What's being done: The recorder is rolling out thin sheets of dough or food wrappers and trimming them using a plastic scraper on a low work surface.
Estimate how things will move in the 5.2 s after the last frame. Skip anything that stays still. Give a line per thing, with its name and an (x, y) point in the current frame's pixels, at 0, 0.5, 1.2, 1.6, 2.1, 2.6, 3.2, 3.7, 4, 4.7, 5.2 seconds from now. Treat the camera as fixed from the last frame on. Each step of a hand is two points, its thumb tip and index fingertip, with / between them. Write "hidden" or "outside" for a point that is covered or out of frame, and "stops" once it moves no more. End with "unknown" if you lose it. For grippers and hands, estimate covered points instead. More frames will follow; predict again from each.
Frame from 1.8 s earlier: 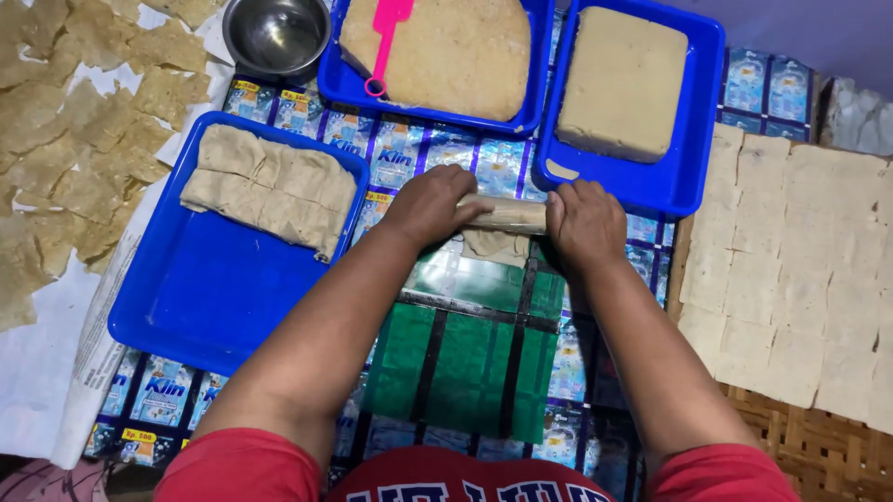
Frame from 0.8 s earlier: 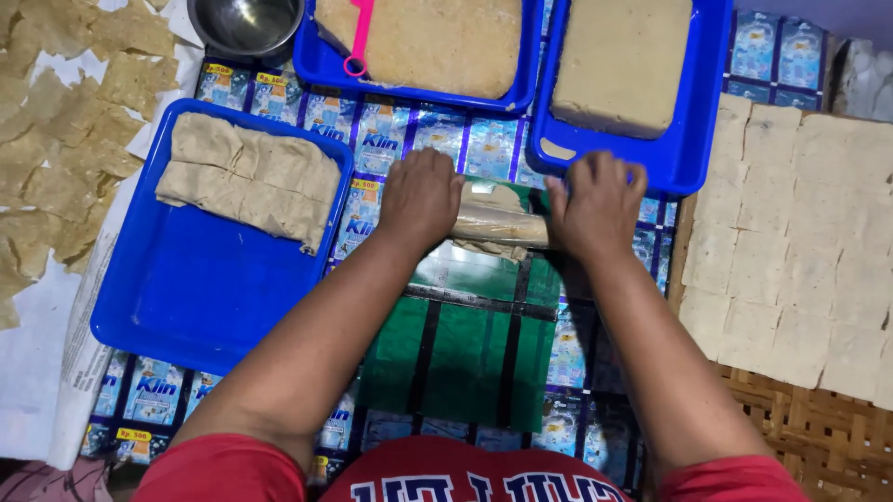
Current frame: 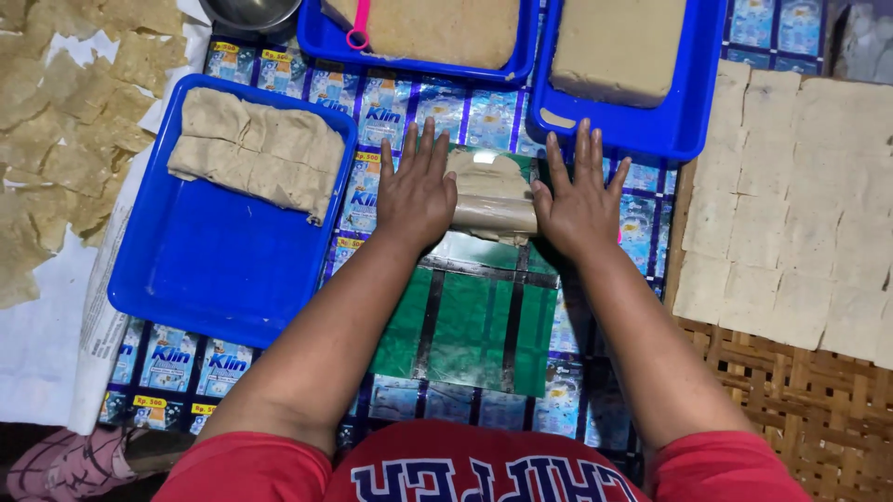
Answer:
plastic-wrapped rolling pin: (495, 213) (498, 212) (490, 255) (482, 286) (477, 300) (487, 224) (480, 256) (482, 288) (491, 242) (475, 263) (456, 291)
pink plastic scraper: (619, 234) (619, 234) (619, 234) (619, 234) (619, 234) (619, 234) (619, 234) (619, 234) (619, 234) (619, 234) (604, 266)
rolled dough sheet: (491, 195) (493, 187) (486, 218) (481, 232) (480, 242) (483, 237) (481, 229) (486, 231) (488, 231) (479, 229) (482, 244)
left hand: (452, 174)/(445, 133) (444, 176)/(436, 133) (439, 203)/(432, 157) (434, 251)/(427, 210) (431, 279)/(425, 237) (441, 145)/(420, 107) (434, 215)/(426, 177) (432, 277)/(421, 232) (446, 190)/(433, 147) (433, 222)/(425, 179) (410, 321)/(392, 287)
right hand: (537, 184)/(551, 135) (536, 180)/(559, 131) (533, 209)/(553, 165) (525, 263)/(534, 222) (520, 291)/(540, 247) (538, 161)/(563, 121) (520, 234)/(561, 191) (519, 307)/(563, 263) (538, 211)/(567, 168) (514, 253)/(554, 205) (598, 264)/(626, 252)

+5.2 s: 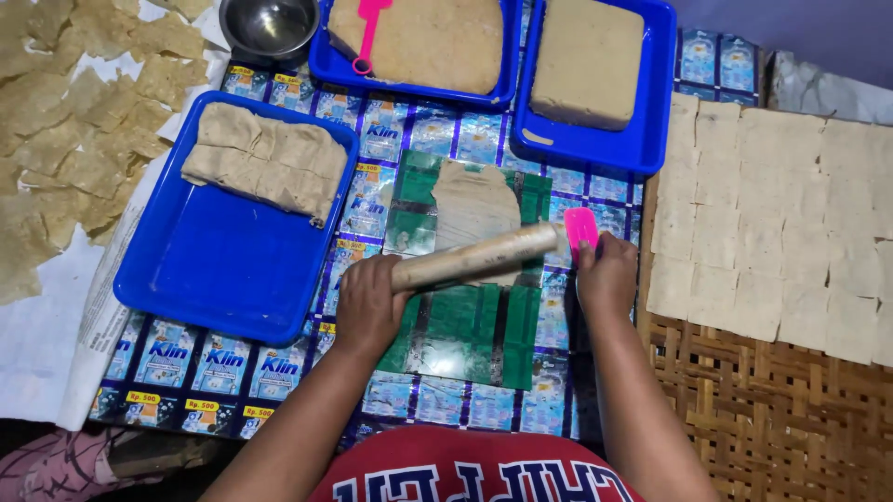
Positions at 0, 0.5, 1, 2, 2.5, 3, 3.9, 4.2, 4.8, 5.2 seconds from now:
plastic-wrapped rolling pin: (458, 262) (401, 197) (400, 192) (402, 186) (403, 189) (400, 192) (396, 193) (391, 193) stops
pink plastic scraper: (585, 248) (536, 326) (507, 340) (519, 259) (600, 279) (578, 278) (498, 261) (477, 317) (442, 315) (445, 284)
left hand: (415, 291)/(399, 258) (388, 262)/(370, 236) (385, 260)/(368, 234) (387, 253)/(369, 229) (389, 255)/(371, 231) (387, 257)/(369, 231) (383, 258)/(366, 232) stops
right hand: (580, 246)/(602, 236) (527, 305)/(544, 301) (506, 316)/(522, 308) (517, 234)/(533, 230) (573, 278)/(570, 273) (551, 280)/(545, 274) (467, 264)/(467, 264) (467, 312)/(477, 310) (442, 289)/(458, 282) (446, 257)/(460, 252)

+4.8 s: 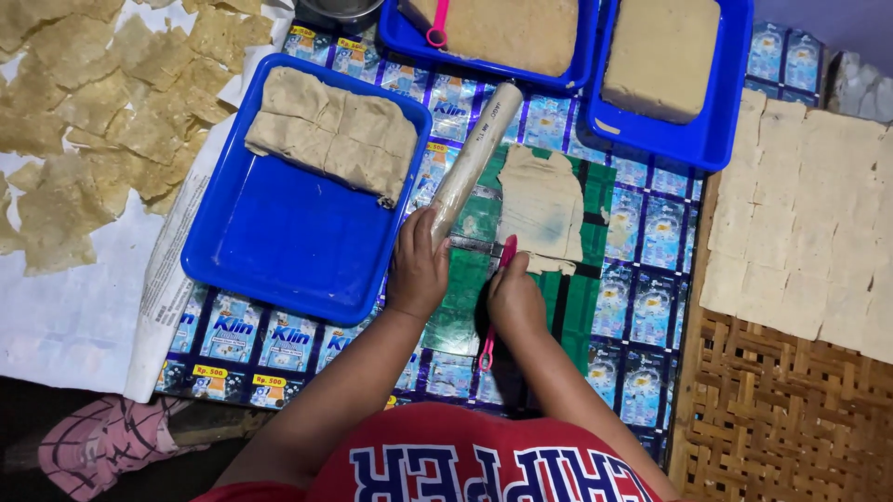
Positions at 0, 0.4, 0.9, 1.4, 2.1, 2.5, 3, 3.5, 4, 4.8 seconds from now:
pink plastic scraper: (497, 298) (502, 267) (595, 225) (653, 243) (640, 229) (608, 218) (573, 207) (624, 336) (642, 235) (630, 245)
right hand: (501, 273)/(516, 266) (507, 240)/(520, 235) (586, 227)/(591, 217) (616, 230)/(623, 230) (600, 222)/(609, 225) (570, 217)/(577, 216) (539, 205)/(543, 199) (594, 318)/(580, 295) (599, 214)/(595, 199) (625, 234)/(626, 225)

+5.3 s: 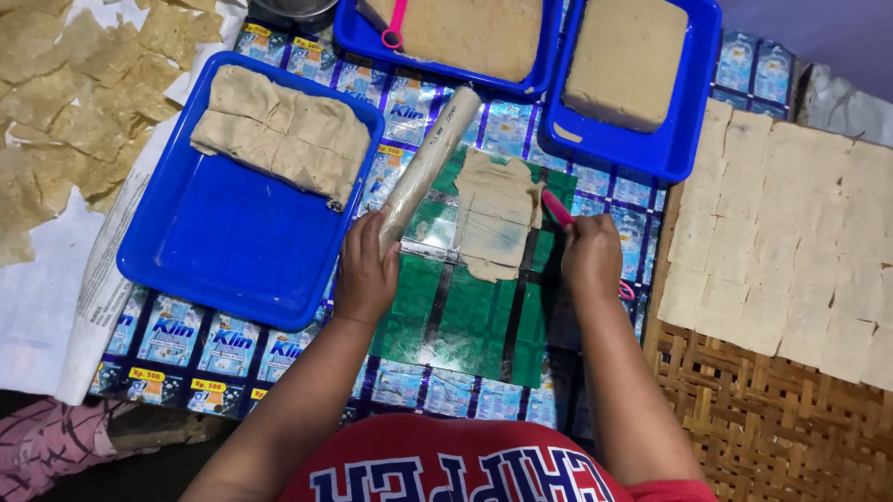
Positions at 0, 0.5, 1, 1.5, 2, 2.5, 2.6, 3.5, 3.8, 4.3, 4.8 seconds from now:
pink plastic scraper: (583, 241) (540, 328) (489, 308) (537, 201) (546, 263) (560, 269) (541, 284) (532, 281) (523, 284) (526, 286) (508, 282)
cut dough square: hidden hidden hidden hidden hidden hidden hidden (509, 237) (510, 240) (496, 244) (491, 248)
left hand: (399, 244)/(384, 216) (396, 244)/(382, 217) (396, 245)/(381, 217) (395, 245)/(380, 216) (397, 247)/(404, 219) (403, 257)/(396, 214) (409, 254)/(397, 212) (488, 234)/(494, 222) (495, 227)/(501, 226) (494, 230)/(491, 228) (483, 235)/(486, 227)
right hand: (567, 229)/(571, 229) (537, 316)/(533, 333) (480, 292)/(488, 305) (529, 209)/(537, 176) (543, 270)/(547, 264) (554, 269)/(551, 281) (539, 283)/(536, 295) (533, 278)/(528, 280) (523, 279)/(515, 285) (525, 306)/(530, 282) (510, 269)/(495, 263)

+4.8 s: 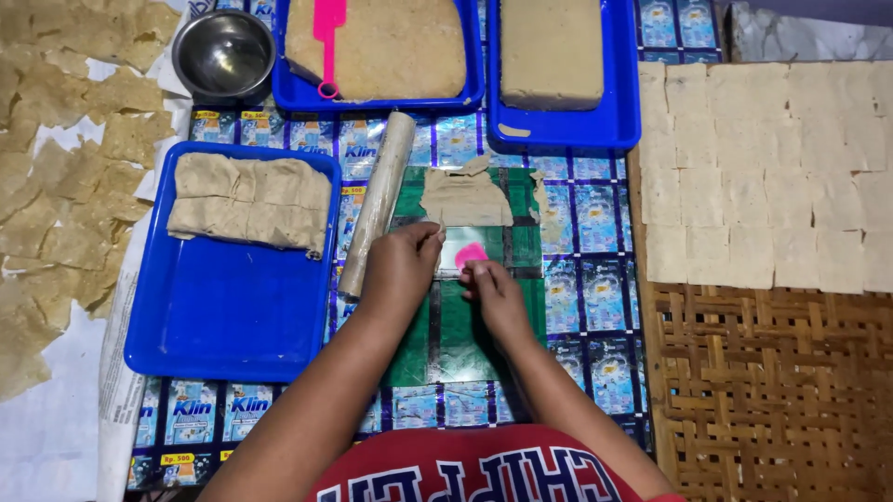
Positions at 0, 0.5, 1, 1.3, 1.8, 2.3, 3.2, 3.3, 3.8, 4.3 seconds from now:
plastic-wrapped rolling pin: (377, 204) (377, 204) (377, 204) (377, 204) (377, 204) (377, 204) (377, 204) (377, 204) (403, 203) (417, 214)
pink plastic scraper: (484, 279) (534, 272) (534, 272) (534, 272) (534, 272) (534, 272) (534, 272) (534, 272) (523, 280) (461, 245)
cut dough square: (441, 248) (593, 286) (837, 303) outside outside outside outside outside hidden hidden
left hand: (438, 239)/(440, 232) (557, 263)/(559, 256) (784, 277)/(786, 266) (868, 267)/(874, 264) outside outside (698, 306)/(742, 291) (611, 293)/(644, 269) (412, 281)/(397, 246) (413, 286)/(387, 260)
right hand: (480, 266)/(466, 265) (639, 287)/(599, 279) (860, 335)/(824, 320) outside outside outside (824, 342)/(820, 324) (731, 325)/(726, 308) (529, 309)/(524, 279) (466, 270)/(459, 241)

